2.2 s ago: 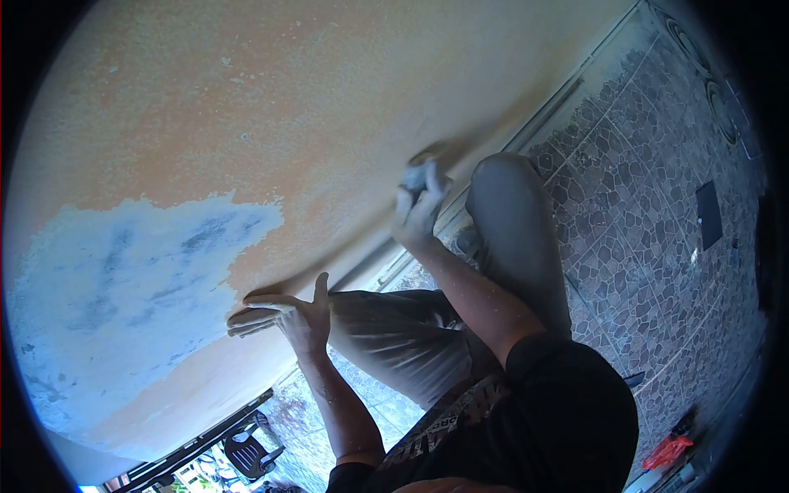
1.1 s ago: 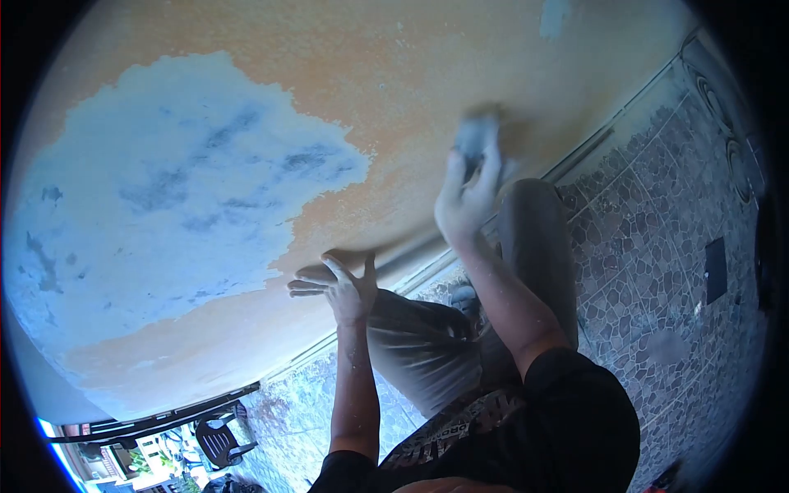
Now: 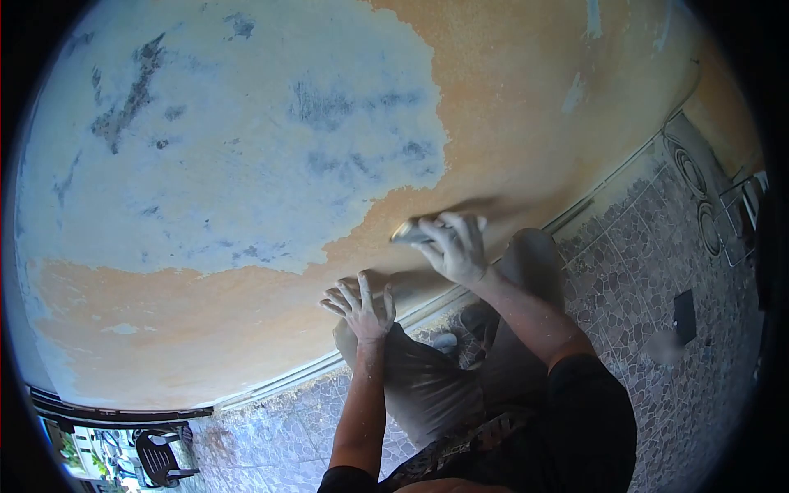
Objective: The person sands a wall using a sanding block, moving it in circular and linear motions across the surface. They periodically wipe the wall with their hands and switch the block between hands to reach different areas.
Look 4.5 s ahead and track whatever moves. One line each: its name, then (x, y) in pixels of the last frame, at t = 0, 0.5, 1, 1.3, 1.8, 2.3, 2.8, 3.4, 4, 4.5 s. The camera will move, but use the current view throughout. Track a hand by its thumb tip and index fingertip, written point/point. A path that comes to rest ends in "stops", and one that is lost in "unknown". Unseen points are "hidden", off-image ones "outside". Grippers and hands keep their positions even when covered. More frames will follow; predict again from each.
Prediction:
gray sandpaper-wrapped sanding block: (420, 230) (468, 194) (469, 193) (438, 238) (430, 300) (459, 296) (347, 229) hidden hidden outside
right hand: (422, 243)/(428, 219) (449, 212)/(469, 186) (451, 213)/(474, 188) (437, 244)/(453, 220) (430, 286)/(416, 287) (458, 277)/(436, 291) (445, 277)/(429, 270) (578, 57)/(588, 7) unknown

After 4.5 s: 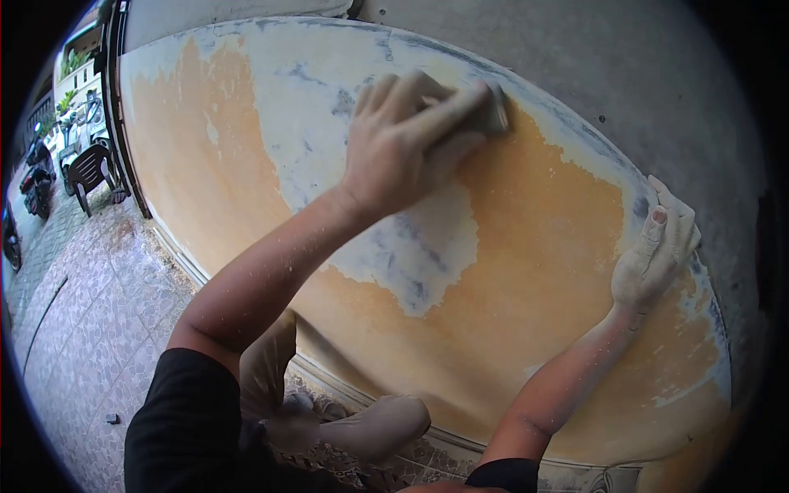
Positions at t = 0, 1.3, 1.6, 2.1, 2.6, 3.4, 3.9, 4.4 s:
gray sandpaper-wrapped sanding block: (466, 111) (411, 143) (276, 126) (246, 151) (235, 134) (194, 62) (222, 89) (242, 96)
left hand: (470, 144)/(483, 97) (409, 155)/(419, 108) (290, 137)/(271, 105) (256, 153)/(239, 130) (248, 127)/(230, 104) (200, 54)/(190, 48) (228, 83)/(214, 76) (255, 99)/(237, 84)
right hand: (660, 207)/(654, 180) (612, 144)/(635, 122) (506, 108)/(542, 73) (501, 80)/(534, 78) (516, 79)/(545, 89) (514, 81)/(542, 84) (500, 77)/(531, 82) (494, 83)/(523, 76)

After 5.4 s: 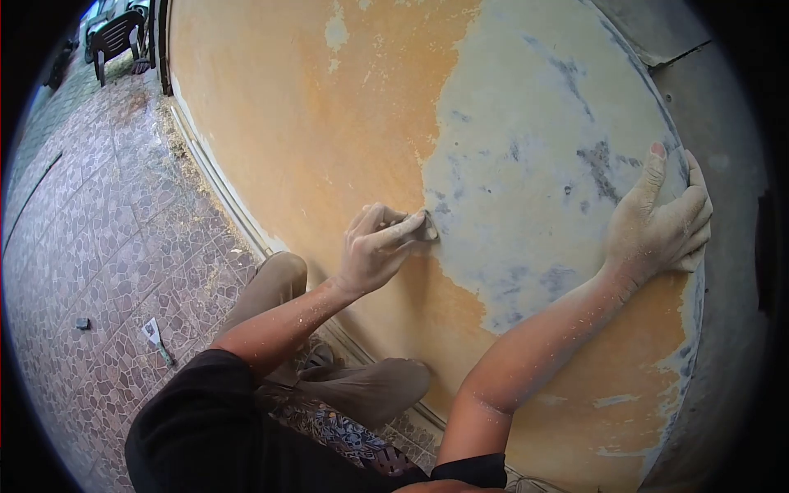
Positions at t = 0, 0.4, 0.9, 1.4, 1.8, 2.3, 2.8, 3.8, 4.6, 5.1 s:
gray sandpaper-wrapped sanding block: (409, 229) (403, 247) (393, 236) (382, 243) (407, 170) (416, 154) (416, 146) (433, 161) (401, 238) (416, 249)
left hand: (415, 241)/(420, 207) (409, 256)/(412, 226) (398, 242)/(400, 212) (395, 251)/(388, 221) (419, 181)/(398, 141) (429, 180)/(408, 140) (427, 164)/(406, 123) (442, 190)/(433, 148) (411, 242)/(408, 209) (425, 253)/(427, 222)

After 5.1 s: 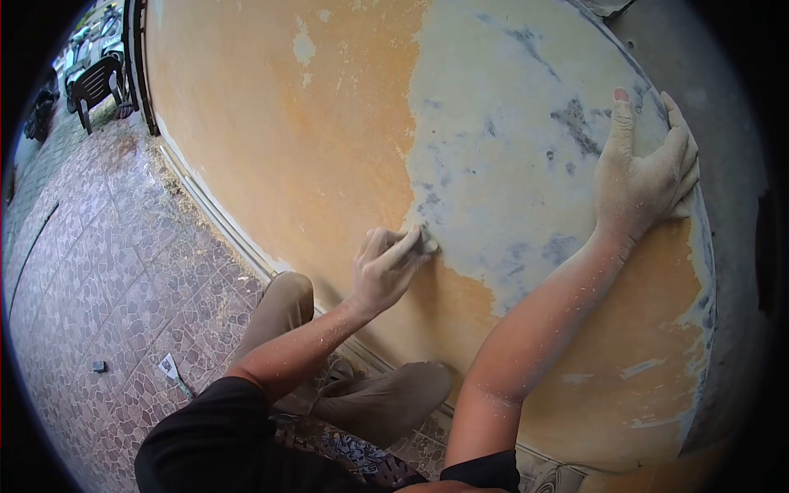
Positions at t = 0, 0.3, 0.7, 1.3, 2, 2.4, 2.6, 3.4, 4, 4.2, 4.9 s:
gray sandpaper-wrapped sanding block: (413, 244) (436, 244) (445, 121) (480, 157) (491, 190) (499, 206) (484, 44) (502, 260) (458, 223) (525, 161) (472, 264)
left hand: (423, 248)/(419, 216) (439, 249)/(442, 220) (465, 158)/(443, 110) (477, 175)/(490, 141) (481, 195)/(506, 163) (495, 197)/(525, 174) (502, 79)/(498, 30) (491, 255)/(525, 244) (452, 237)/(473, 212) (511, 197)/(523, 152) (472, 266)/(487, 242)

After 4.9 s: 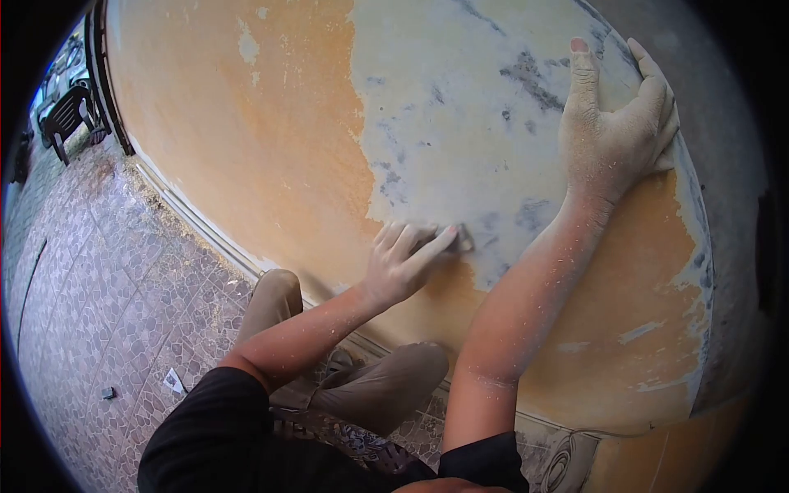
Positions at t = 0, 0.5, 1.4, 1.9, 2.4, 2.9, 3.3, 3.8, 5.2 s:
gray sandpaper-wrapped sanding block: (444, 240) (453, 201) (474, 202) (405, 146) (374, 124) (352, 118) (350, 129) (378, 164) (295, 291)
left hand: (445, 242)/(456, 216) (446, 211)/(458, 180) (463, 231)/(483, 199) (421, 183)/(413, 145) (394, 144)/(366, 111) (381, 142)/(350, 110) (374, 148)/(353, 114) (394, 184)/(375, 149) (297, 295)/(303, 281)
right hand: (567, 45)/(628, 47) (563, 46)/(627, 46) (580, 59)/(631, 51) (565, 45)/(628, 44) (568, 48)/(629, 47) (570, 48)/(630, 48) (570, 51)/(628, 48) (563, 49)/(625, 47) (428, 269)/(489, 270)

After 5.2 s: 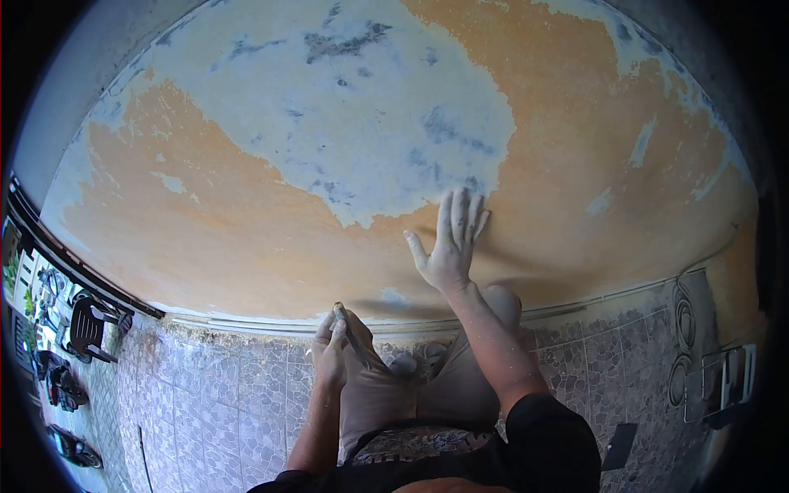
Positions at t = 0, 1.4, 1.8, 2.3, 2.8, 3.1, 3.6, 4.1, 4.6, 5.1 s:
gray sandpaper-wrapped sanding block: (338, 320) (389, 297) (434, 247) (424, 244) (426, 134) (423, 208) (419, 228) (418, 239) (415, 233) (417, 229)
left hand: (340, 322)/(339, 309) (322, 263)/(283, 207) unknown
right hand: (415, 231)/(460, 194) (397, 296)/(387, 290) (432, 249)/(434, 241) (413, 246)/(438, 232) (417, 155)/(457, 125) (410, 216)/(442, 198) (409, 234)/(437, 217) (411, 241)/(425, 226) (410, 239)/(420, 222) (412, 240)/(424, 219)

